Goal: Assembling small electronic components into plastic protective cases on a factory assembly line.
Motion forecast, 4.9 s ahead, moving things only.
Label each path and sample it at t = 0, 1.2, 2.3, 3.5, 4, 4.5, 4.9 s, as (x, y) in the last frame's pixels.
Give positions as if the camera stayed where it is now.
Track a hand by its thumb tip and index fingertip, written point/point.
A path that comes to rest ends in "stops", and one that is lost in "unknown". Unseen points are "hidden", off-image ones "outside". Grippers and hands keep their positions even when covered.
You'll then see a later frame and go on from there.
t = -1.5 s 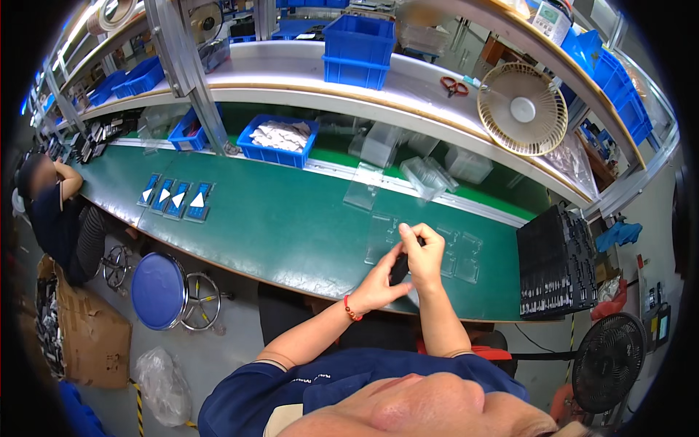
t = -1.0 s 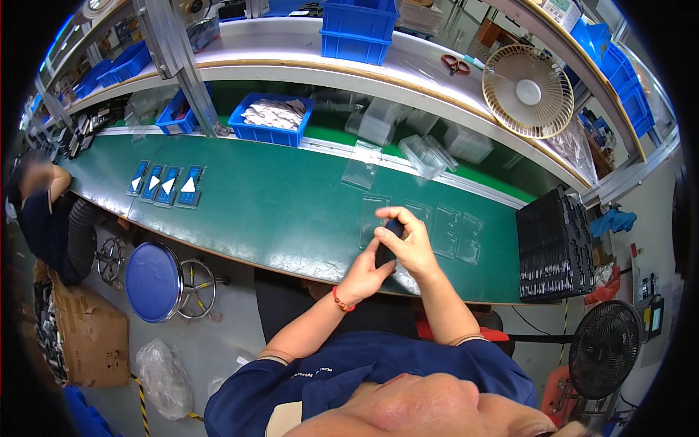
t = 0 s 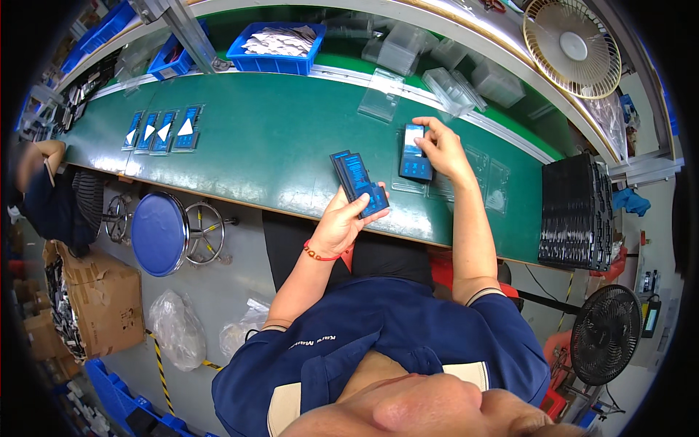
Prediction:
blue phone battery: (415, 153) (339, 155) stops
blue phone battery: (364, 187) (417, 188) (378, 164) stops
blue phone battery: hidden (402, 180) (416, 168) stops
blue phone battery: hidden (404, 175) (509, 193) (448, 179) stops
left hand: (366, 194)/(369, 176) (416, 193)/(413, 175) (433, 191)/(438, 166) (362, 86)/(343, 72) (290, 67)/(278, 67) (293, 71)/(287, 66) (300, 77)/(285, 72)
right hand: (413, 141)/(415, 123) (416, 181)/(422, 151) (503, 189)/(514, 184) (477, 110)/(483, 112) (504, 115)/(513, 119) (505, 111)/(516, 111) (507, 118)/(514, 119)

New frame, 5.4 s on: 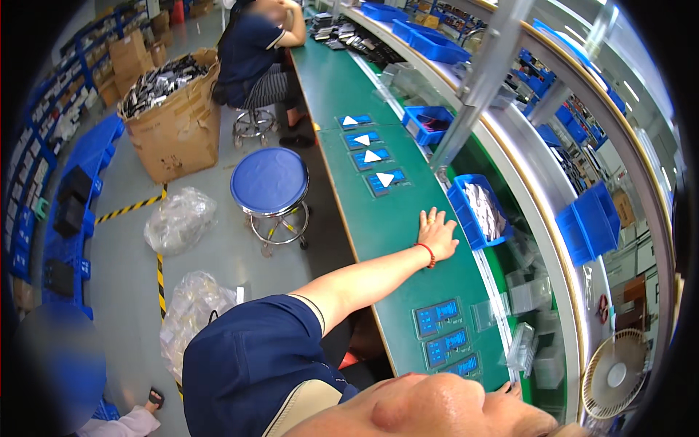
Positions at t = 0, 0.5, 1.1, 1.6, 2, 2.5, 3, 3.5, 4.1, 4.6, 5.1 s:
white paper triangle: hidden hidden hidden hidden hidden hidden hidden (461, 190) (462, 299) (394, 196) (394, 196)
white paper triangle: hidden hidden hidden hidden hidden hidden hidden hidden (459, 279) (470, 316) (408, 218)
white paper triangle: hidden hidden hidden hidden hidden hidden hidden hidden (462, 281) (460, 306) (457, 340)
white paper triangle: hidden hidden hidden hidden hidden hidden hidden hidden (468, 284) (463, 307) (455, 334)
right hand: (509, 384)/(518, 383) (500, 381)/(513, 378) (502, 383)/(513, 379) (502, 383)/(514, 379) (499, 383)/(512, 379) (497, 383)/(511, 379) (495, 381)/(509, 378) (496, 385)/(509, 382) (469, 307)/(474, 303) (476, 322)/(479, 320) (461, 346)/(472, 342)

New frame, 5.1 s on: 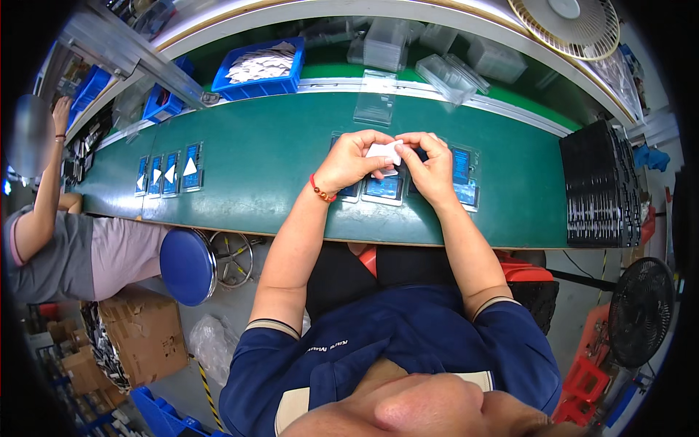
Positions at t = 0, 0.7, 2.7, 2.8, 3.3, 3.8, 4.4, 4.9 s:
white paper triangle: (389, 152) (260, 158) stops
white paper triangle: (380, 152) (439, 151) (292, 161) stops
black plastic tray: (619, 184) (619, 184) (624, 182) (624, 183) (643, 229) (528, 314) (533, 304) (549, 288)
left hand: (391, 159)/(395, 140) (359, 128)/(363, 102) (461, 190)/(469, 169) (460, 189)/(468, 169) (454, 182)/(464, 163) (451, 181)/(463, 163) (456, 180)/(467, 162) (459, 185)/(466, 167)
right hand: (397, 151)/(400, 138) (446, 151)/(445, 148) (611, 207)/(621, 195) (610, 206)/(619, 194) (617, 248)/(630, 244) (527, 286)/(528, 293) (519, 274)/(525, 279) (486, 130)/(493, 120)

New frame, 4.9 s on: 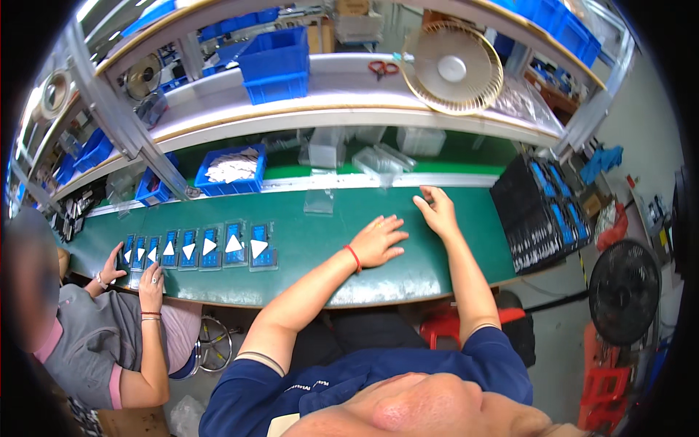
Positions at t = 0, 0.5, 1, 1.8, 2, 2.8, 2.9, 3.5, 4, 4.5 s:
clear plastic case: hidden (405, 156) (375, 208) (384, 228) (384, 228) (384, 228) (384, 228) (390, 222) (394, 216) (402, 226)
clear plastic case: hidden (406, 158) (378, 208) (441, 209) (443, 211) (443, 211) (443, 211) (443, 211) (443, 211) (427, 212)
clear plastic case: (320, 198) (320, 198) (320, 198) (320, 198) (320, 193) (372, 204) (372, 204) (303, 212) (319, 222) (324, 228)
clear plastic case: hidden hidden hidden (319, 197) (320, 194) (374, 202) (374, 202) (356, 229) (368, 233) (368, 233)
left hand: (400, 253)/(405, 236) (389, 233)/(392, 222) (366, 212)/(368, 216) (364, 216)/(355, 210) (335, 206)/(320, 187) (376, 222)/(374, 205) (374, 219)/(372, 204) (320, 225)/(299, 206) (360, 252)/(347, 218) (366, 259)/(367, 235)
right hand: (416, 201)/(422, 190) (414, 180)/(414, 172) (371, 227)/(378, 205) (422, 210)/(437, 191) (379, 226)/(388, 198) (381, 209)/(378, 211) (381, 208)/(378, 212) (368, 238)/(373, 217) (387, 259)/(387, 213) (404, 265)/(414, 222)

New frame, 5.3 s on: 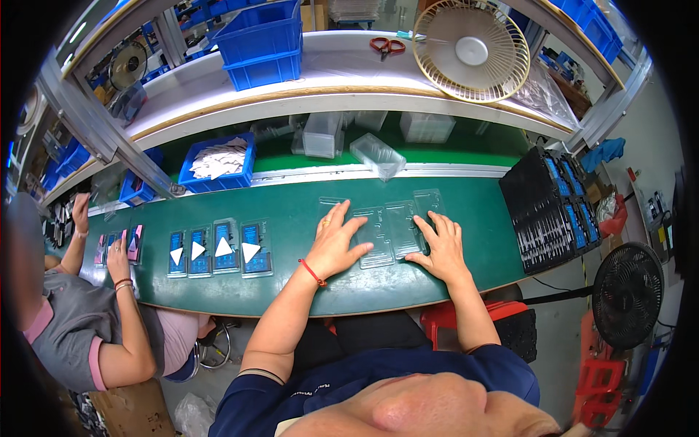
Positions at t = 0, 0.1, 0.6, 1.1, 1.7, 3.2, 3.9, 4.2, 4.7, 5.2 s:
left hand: (368, 248)/(364, 221) (363, 234)/(357, 212) (352, 215)/(348, 208) (343, 218)/(352, 210) (348, 215)/(352, 208) (348, 210)/(342, 211) (349, 210)/(345, 211) (333, 216)/(329, 210) (328, 208)/(324, 206) (312, 197)/(308, 197)
right hand: (405, 259)/(418, 219) (409, 252)/(423, 217) (465, 212)/(459, 216) (460, 218)/(461, 219) (459, 218)/(461, 219) (465, 214)/(467, 222) (468, 224)/(466, 222) (465, 224)/(465, 223) (462, 220)/(464, 224) (514, 220)/(520, 218)

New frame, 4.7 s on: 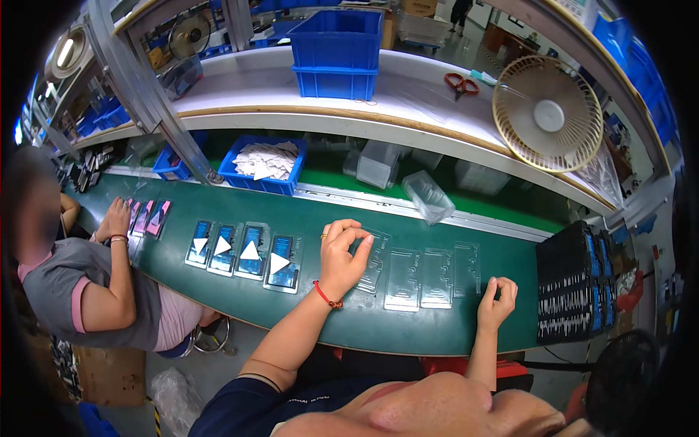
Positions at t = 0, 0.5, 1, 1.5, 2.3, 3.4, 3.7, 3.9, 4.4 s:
bunch of blue phone batteries: hidden hidden (610, 285) (609, 283) (600, 285) (603, 238) (599, 238) (601, 237) (594, 237)
left hand: (371, 240)/(367, 237) (357, 224)/(353, 222) (357, 222)/(354, 222) (357, 223)/(353, 224) (361, 222)/(357, 222) (342, 218)/(339, 219) (341, 219)/(339, 221) (346, 220)/(344, 222) (355, 221)/(352, 223)
right hand: (495, 279)/(495, 284) (545, 292)/(550, 291) (606, 276)/(608, 279) (602, 270)/(612, 282) (591, 282)/(597, 284) (596, 231)/(601, 236) (593, 230)/(603, 237) (597, 231)/(608, 234) (587, 235)/(591, 234)

